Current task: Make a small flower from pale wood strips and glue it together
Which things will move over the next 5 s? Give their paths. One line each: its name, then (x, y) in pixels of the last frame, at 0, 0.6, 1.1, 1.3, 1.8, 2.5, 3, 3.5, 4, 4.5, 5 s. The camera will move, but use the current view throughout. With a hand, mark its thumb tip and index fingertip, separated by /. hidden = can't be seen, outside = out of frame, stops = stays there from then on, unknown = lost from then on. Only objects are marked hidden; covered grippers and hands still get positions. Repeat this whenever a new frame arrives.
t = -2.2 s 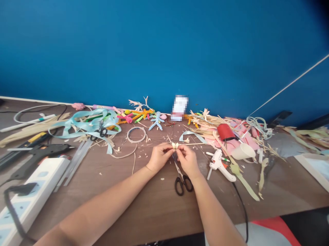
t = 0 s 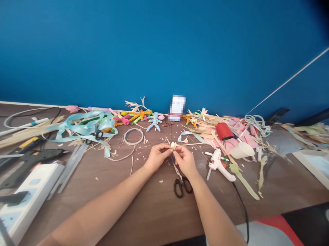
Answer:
white hot glue gun: (218, 163) (218, 163) (218, 163) (218, 163) (219, 162) (221, 160) (192, 160) (189, 160) stops
right hand: (174, 152)/(174, 152) (176, 149)/(177, 151) (176, 150)/(177, 152) (176, 150)/(176, 150) (222, 166)/(224, 157) (220, 166)/(220, 160) (192, 163)/(187, 167) (187, 163)/(184, 168) stops

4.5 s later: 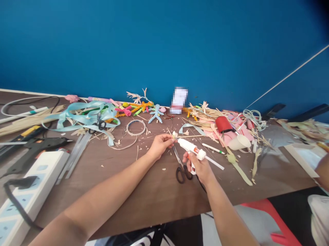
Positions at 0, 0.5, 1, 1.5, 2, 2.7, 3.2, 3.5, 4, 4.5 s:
white hot glue gun: (191, 149) (191, 149) (192, 148) (191, 149) (192, 148) (192, 150) (222, 153) (216, 153) (215, 156) (215, 156)
right hand: (189, 153)/(185, 158) (189, 153)/(186, 158) (190, 153)/(187, 158) (190, 153)/(186, 158) (191, 153)/(187, 159) (190, 153)/(186, 159) (213, 159)/(218, 156) (217, 158)/(219, 151) (177, 138)/(175, 139) (176, 139)/(176, 140)

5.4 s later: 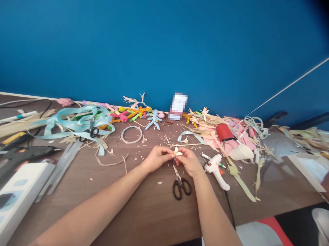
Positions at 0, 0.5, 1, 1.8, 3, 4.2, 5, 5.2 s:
small pale wood flower: (177, 152) (178, 156) (174, 147) (174, 146) (172, 144) stops
small pale wood petal: hidden hidden hidden hidden hidden (191, 140) (176, 145) (176, 145)
left hand: (176, 156)/(177, 158) (178, 160)/(179, 163) (174, 152)/(174, 152) (174, 152)/(174, 151) (174, 150)/(173, 150) stops
right hand: (175, 155)/(175, 154) (176, 159)/(177, 157) (176, 152)/(178, 152) (173, 152)/(174, 155) (222, 143)/(220, 146) (193, 142)/(192, 141) (176, 147)/(177, 145) (174, 147)/(175, 149)

